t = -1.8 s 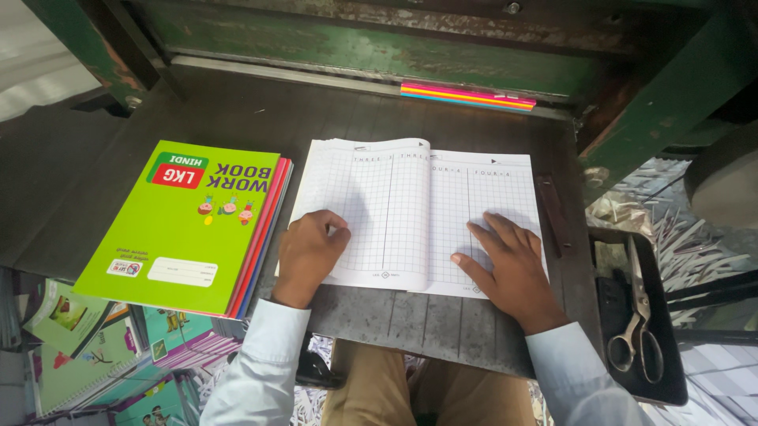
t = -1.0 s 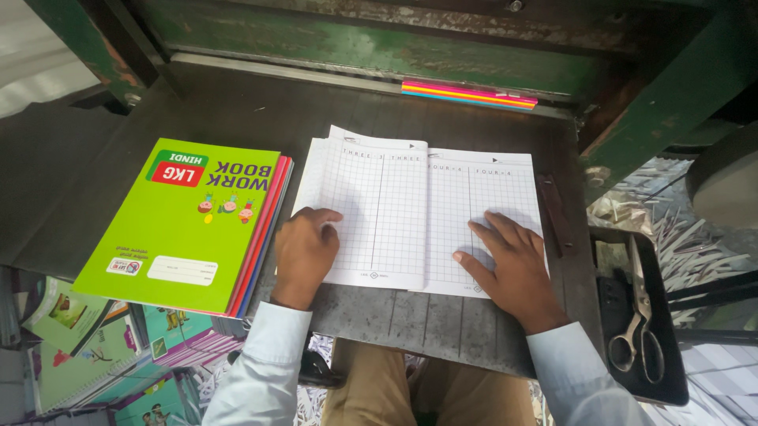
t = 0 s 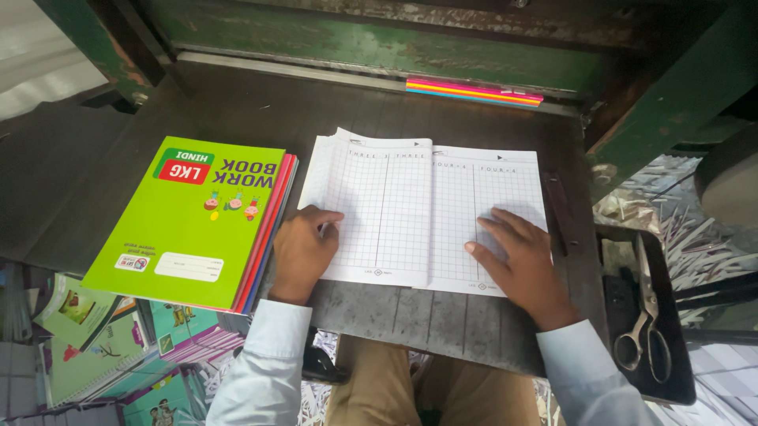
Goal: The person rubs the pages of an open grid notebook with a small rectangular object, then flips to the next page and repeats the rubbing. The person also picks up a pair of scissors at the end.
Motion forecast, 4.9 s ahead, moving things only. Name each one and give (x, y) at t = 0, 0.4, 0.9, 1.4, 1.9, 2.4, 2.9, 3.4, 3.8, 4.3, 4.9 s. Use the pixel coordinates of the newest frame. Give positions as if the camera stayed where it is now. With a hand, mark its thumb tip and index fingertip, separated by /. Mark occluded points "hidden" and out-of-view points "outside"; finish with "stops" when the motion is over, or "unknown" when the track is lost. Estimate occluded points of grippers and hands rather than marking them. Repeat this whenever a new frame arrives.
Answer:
small dark brown rectangular bar: (559, 212) (559, 212) (559, 212) (559, 195) (482, 193) (421, 225) (422, 225) (421, 220) (422, 212) (421, 200) (420, 182)
right hand: (471, 249)/(482, 222) (517, 226)/(530, 199) (557, 224)/(564, 203) (567, 218)/(568, 189) (518, 220)/(504, 192) (458, 248)/(436, 226) (460, 246)/(436, 232) (460, 240)/(436, 228) (460, 232)/(435, 219) (457, 219)/(433, 208) (454, 203)/(434, 192)

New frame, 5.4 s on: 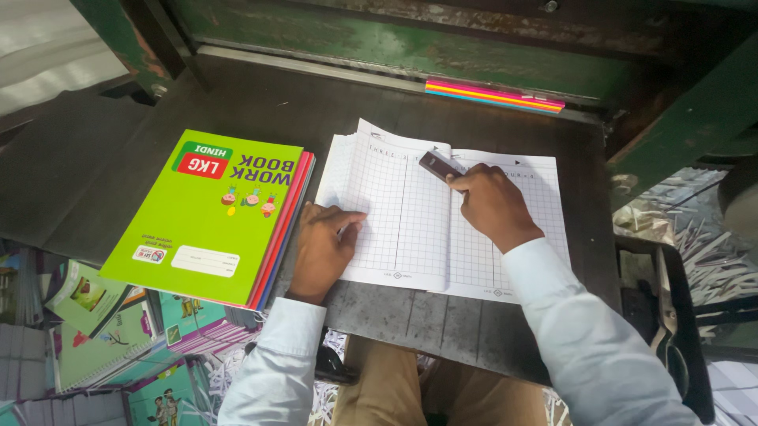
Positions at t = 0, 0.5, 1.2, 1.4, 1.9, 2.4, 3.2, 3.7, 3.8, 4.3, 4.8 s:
small dark brown rectangular bar: (445, 173) (447, 161) (447, 151) (447, 147) (449, 143) (446, 154) (441, 180) (440, 192) (440, 195) (439, 207) (437, 219)
right hand: (465, 193)/(449, 181) (463, 181)/(450, 169) (466, 170)/(451, 157) (465, 168)/(451, 153) (459, 163)/(452, 153) (466, 175)/(452, 163) (462, 194)/(447, 178) (463, 205)/(446, 189) (464, 208)/(447, 193) (465, 218)/(445, 203) (465, 230)/(446, 217)

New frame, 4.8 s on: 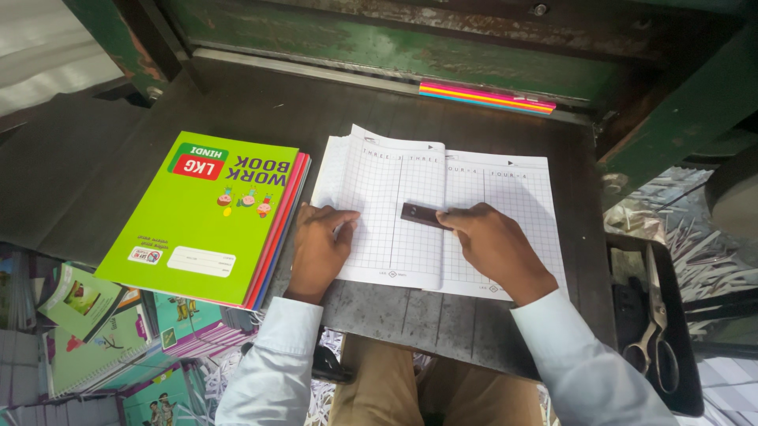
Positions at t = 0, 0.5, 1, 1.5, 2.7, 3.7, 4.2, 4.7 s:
small dark brown rectangular bar: (432, 219) (432, 231) (430, 241) (429, 252) (426, 290) (425, 291) (426, 260) (429, 233)
right hand: (460, 229)/(441, 217) (459, 241)/(439, 229) (456, 254)/(437, 240) (455, 264)/(437, 250) (469, 303)/(435, 285) (463, 307)/(433, 286) (454, 271)/(434, 260) (458, 248)/(438, 235)

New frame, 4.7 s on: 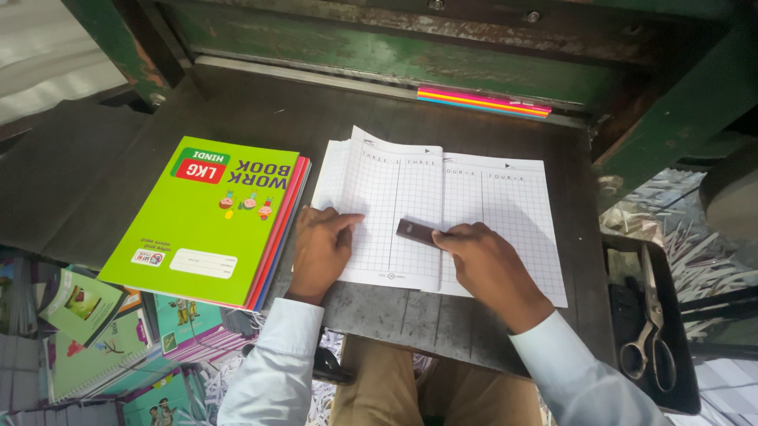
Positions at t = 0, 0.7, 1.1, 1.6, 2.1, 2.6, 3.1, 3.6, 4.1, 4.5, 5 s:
small dark brown rectangular bar: (428, 235) (434, 210) (436, 195) (439, 181) (440, 171) (443, 161) (446, 154) (454, 151) (454, 154) (478, 164) (539, 180)
right hand: (456, 249)/(437, 237) (461, 224)/(441, 210) (462, 211)/(444, 197) (463, 199)/(447, 184) (463, 190)/(447, 176) (463, 182)/(452, 164) (463, 172)/(455, 160) (465, 166)/(462, 168) (472, 175)/(462, 159) (490, 183)/(487, 165) (544, 201)/(544, 183)

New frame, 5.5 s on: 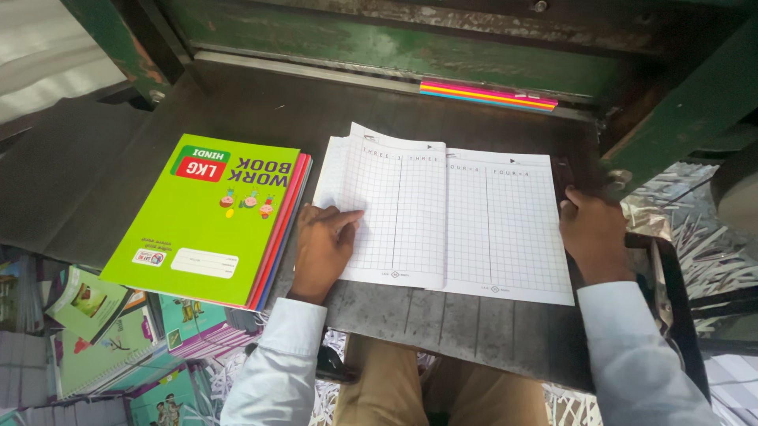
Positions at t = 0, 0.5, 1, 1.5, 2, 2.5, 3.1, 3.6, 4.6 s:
left hand: (351, 225)/(361, 215) (351, 226)/(360, 216) (352, 225)/(358, 215) (352, 227)/(357, 215) (352, 228)/(358, 215) (351, 232)/(357, 215) (362, 219)/(359, 216) (349, 206)/(356, 223) (341, 214)/(338, 217)
right hand: (566, 202)/(567, 191) (554, 247)/(565, 234) (541, 270)/(566, 256) (553, 273)/(549, 278) (537, 265)/(542, 282) (473, 247)/(478, 259) (402, 246)/(407, 251) (372, 254)/(379, 248) (423, 238)/(424, 214)

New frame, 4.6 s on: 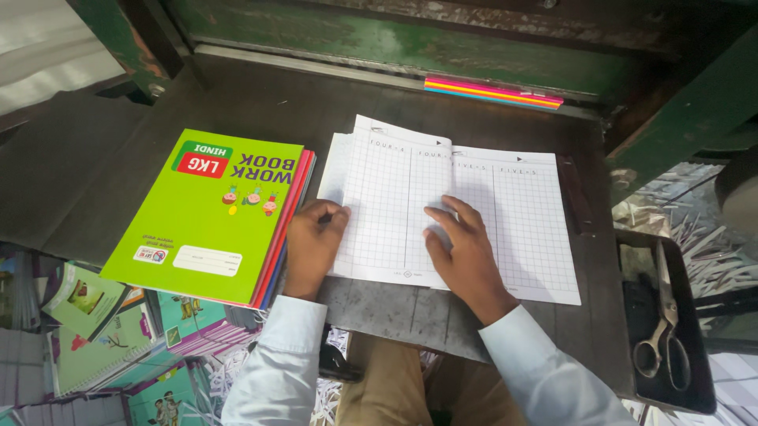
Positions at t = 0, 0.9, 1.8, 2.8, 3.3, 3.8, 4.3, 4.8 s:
small dark brown rectangular bar: (577, 195) (577, 195) (577, 195) (571, 179) (580, 181) (507, 185) (449, 220) (446, 226)
right hand: (427, 236)/(428, 212) (429, 232)/(438, 211) (466, 237)/(472, 220) (562, 202)/(568, 187) (577, 198)/(582, 180) (516, 206)/(513, 183) (474, 238)/(456, 222) (469, 246)/(448, 231)

